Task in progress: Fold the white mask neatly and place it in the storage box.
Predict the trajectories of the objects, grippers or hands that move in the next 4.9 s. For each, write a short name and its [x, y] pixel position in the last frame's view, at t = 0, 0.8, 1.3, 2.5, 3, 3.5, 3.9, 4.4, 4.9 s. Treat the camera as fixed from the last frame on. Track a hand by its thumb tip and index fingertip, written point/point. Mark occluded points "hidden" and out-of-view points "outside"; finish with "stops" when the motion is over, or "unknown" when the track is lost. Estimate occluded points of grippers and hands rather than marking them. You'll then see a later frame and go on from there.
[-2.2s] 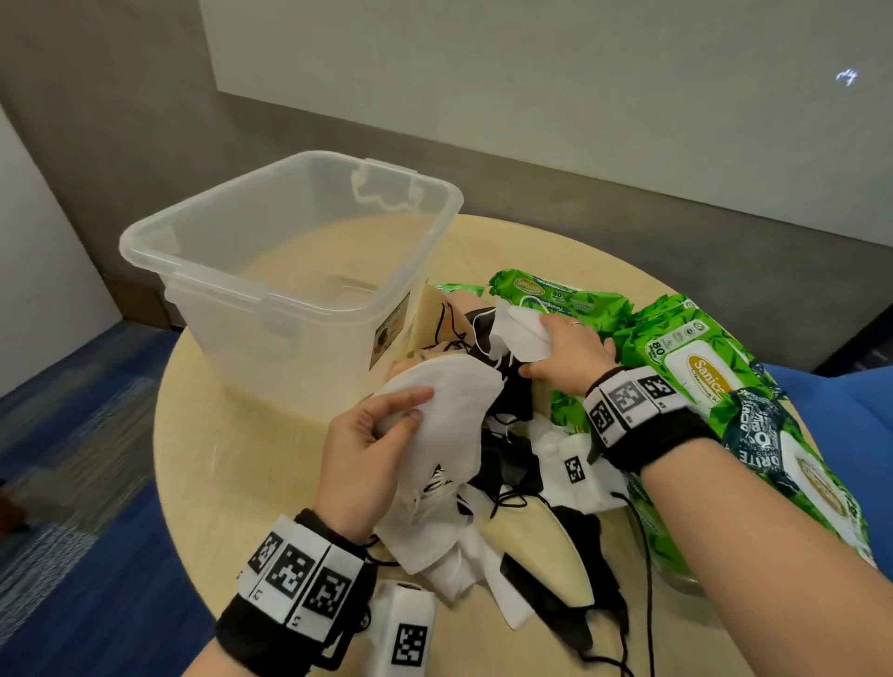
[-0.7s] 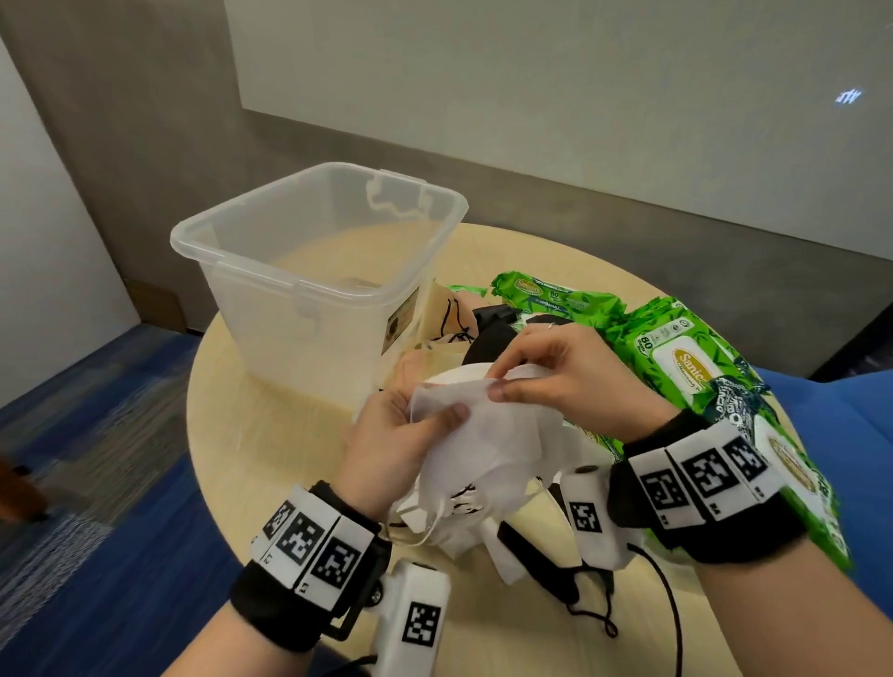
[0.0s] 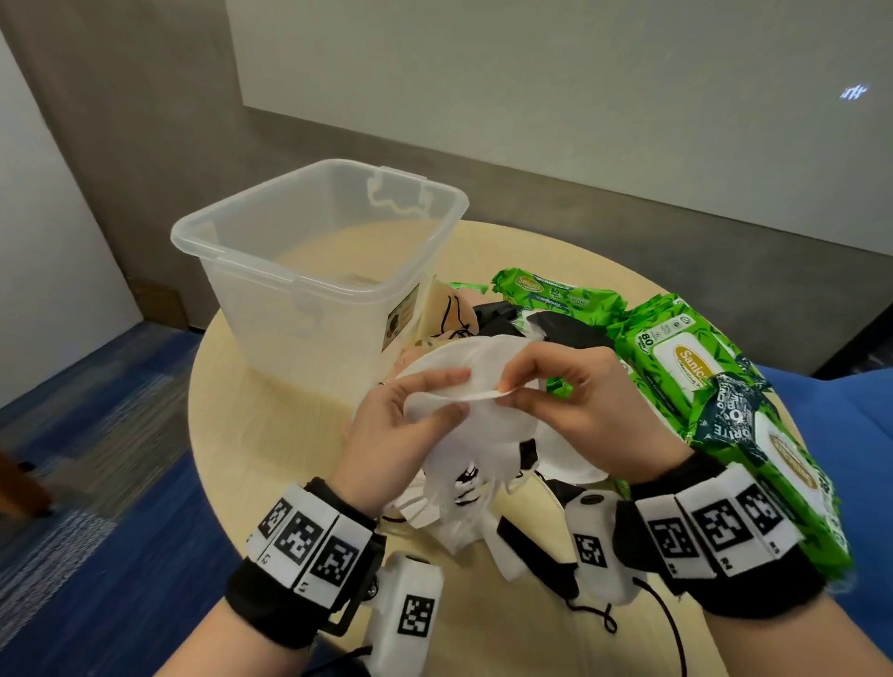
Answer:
stack of white masks: [472, 426] [475, 425] [466, 429] [459, 370] [448, 263] hidden hidden hidden hidden
left hand: [472, 406]/[480, 378] [467, 406]/[479, 369] [451, 412]/[476, 380] [438, 314]/[432, 268] [434, 225]/[408, 168] unknown
right hand: [498, 396]/[500, 394] [491, 387]/[477, 348] [475, 400]/[487, 374] [456, 353]/[468, 292] [455, 270]/[456, 235] unknown

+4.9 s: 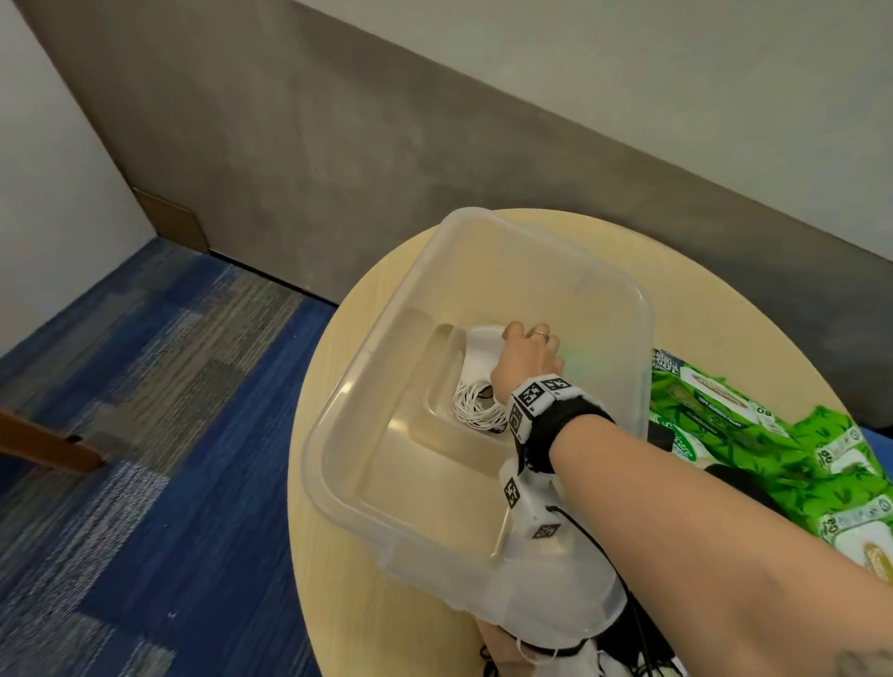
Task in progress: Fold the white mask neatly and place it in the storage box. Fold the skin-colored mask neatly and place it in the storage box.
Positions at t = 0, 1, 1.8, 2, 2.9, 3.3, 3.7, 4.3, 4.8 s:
black mask: [645, 534] [645, 534] [645, 534] [645, 534] [676, 551] outside outside outside outside
beige mask: hidden hidden hidden [546, 510] [588, 552] [616, 580] [625, 635] [642, 627] [641, 670]

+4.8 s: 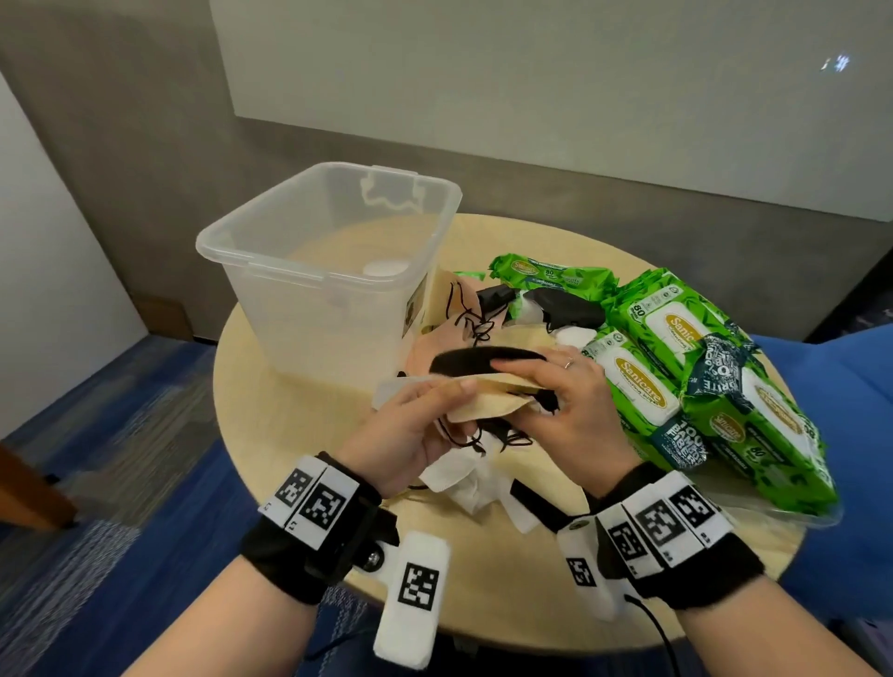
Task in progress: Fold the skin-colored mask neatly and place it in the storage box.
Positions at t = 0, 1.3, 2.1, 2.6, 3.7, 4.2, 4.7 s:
black mask: [486, 360] hidden hidden [559, 364] hidden hidden [534, 370]
beige mask: [481, 399] [414, 373] [502, 383] [457, 355] [499, 412] [504, 401] [448, 379]
left hand: [480, 389]/[498, 392] [386, 339]/[380, 336] [497, 354]/[490, 332] [436, 346]/[415, 305] [486, 396]/[486, 363] [490, 368]/[493, 338] [420, 370]/[448, 347]
right hand: [488, 400]/[487, 357] [572, 321]/[587, 396] [545, 324]/[520, 365] [578, 330]/[564, 328] [492, 387]/[516, 384] [502, 370]/[524, 390] [546, 343]/[538, 338]

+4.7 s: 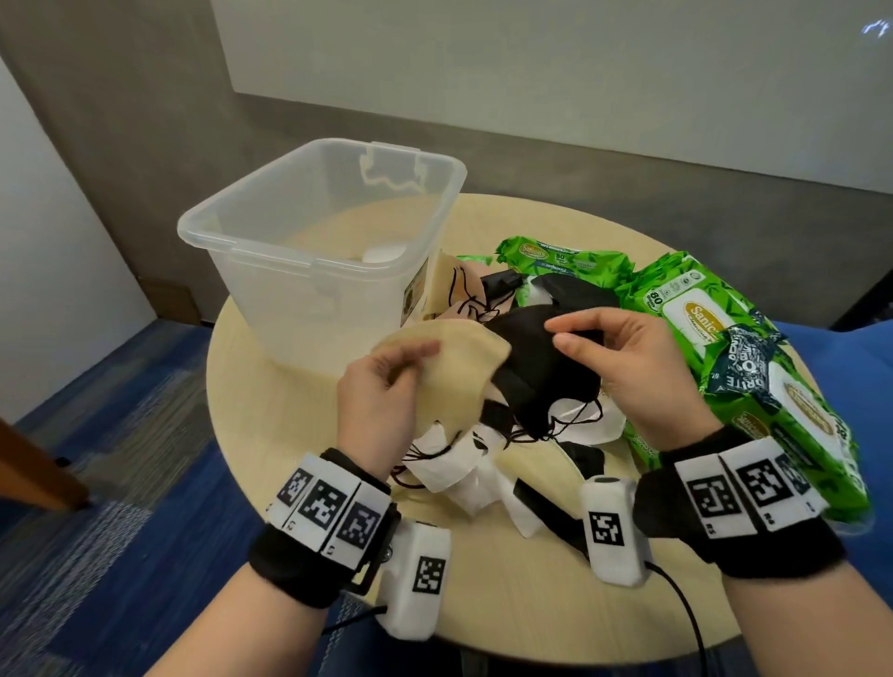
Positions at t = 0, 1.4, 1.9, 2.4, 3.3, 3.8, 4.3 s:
black mask: [539, 363] [538, 406] [530, 370] hidden hidden hidden hidden
beige mask: [449, 370] [452, 325] [452, 346] [479, 331] [474, 343] [464, 347] [458, 350]
left hand: [415, 362]/[446, 338] [462, 360]/[459, 311] [426, 327]/[462, 319] [526, 382]/[511, 325] [497, 376]/[505, 337] [464, 360]/[462, 302] [485, 390]/[505, 389]
right hand: [552, 334]/[544, 329] [557, 359]/[560, 344] [565, 335]/[564, 322] [513, 323]/[510, 307] [507, 363]/[500, 348] [480, 406]/[485, 357] [475, 349]/[513, 382]

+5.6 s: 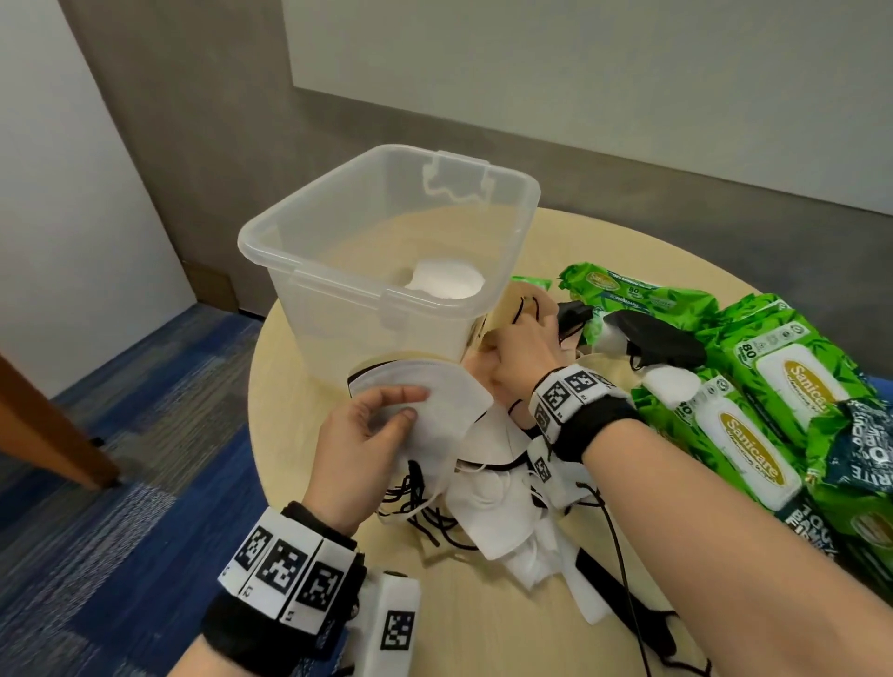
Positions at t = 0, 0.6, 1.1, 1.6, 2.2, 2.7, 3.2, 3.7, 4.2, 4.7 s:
beige mask: [391, 360] [429, 361] [508, 369] [526, 372] [526, 377] [517, 370] [507, 354] [528, 353] hidden hidden
pink mask: [488, 366] [595, 379] [620, 482] [659, 529] [658, 528] [632, 508] [626, 532] [622, 528] [636, 533] [635, 562]
left hand: [409, 409]/[428, 391] [475, 402]/[476, 379] [544, 418]/[551, 429] [529, 414]/[575, 451] [550, 415]/[568, 442] [555, 436]/[567, 432] [522, 412]/[536, 412] [499, 382]/[546, 383] [561, 449]/[522, 335] [589, 472]/[527, 399]
right hand: [490, 355]/[487, 358] [586, 341]/[582, 316] [567, 426]/[582, 339] [579, 442]/[590, 419] [576, 402]/[596, 397] [565, 423]/[556, 392] [616, 434]/[533, 428] [591, 423]/[590, 417] [559, 423]/[558, 378] [554, 431]/[546, 386]

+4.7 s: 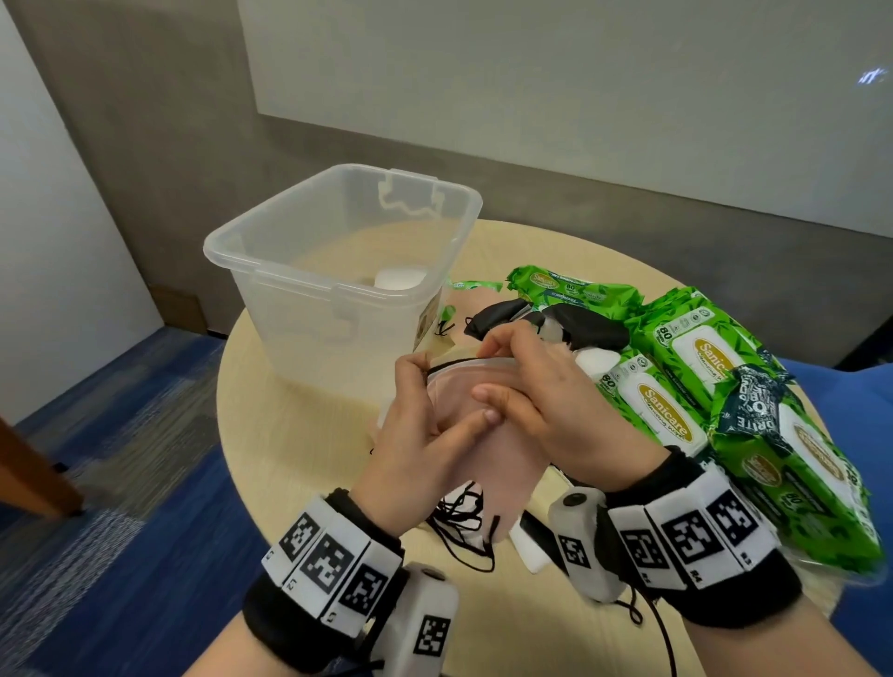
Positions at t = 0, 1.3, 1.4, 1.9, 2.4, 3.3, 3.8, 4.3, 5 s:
pink mask: [495, 440] [498, 432] [493, 433] [472, 430] [457, 403] [361, 377] [365, 373] [399, 346] [435, 350]
bunch of beige and pink masks: hidden hidden hidden hidden hidden [476, 400] [480, 365] [556, 335] [517, 376]
left hand: [500, 415]/[454, 365] [463, 381]/[464, 325] [455, 380]/[454, 321] [432, 389]/[461, 400] [440, 392]/[463, 381] [342, 376]/[361, 361] [343, 374]/[361, 357] [419, 361]/[408, 328] [493, 396]/[491, 362]
right hand: [475, 388]/[472, 355] [475, 375]/[487, 328] [474, 386]/[480, 338] [484, 431]/[480, 349] [511, 415]/[507, 398] [419, 465]/[420, 441] [497, 374]/[508, 378] [590, 314]/[570, 304] [580, 349]/[589, 319]

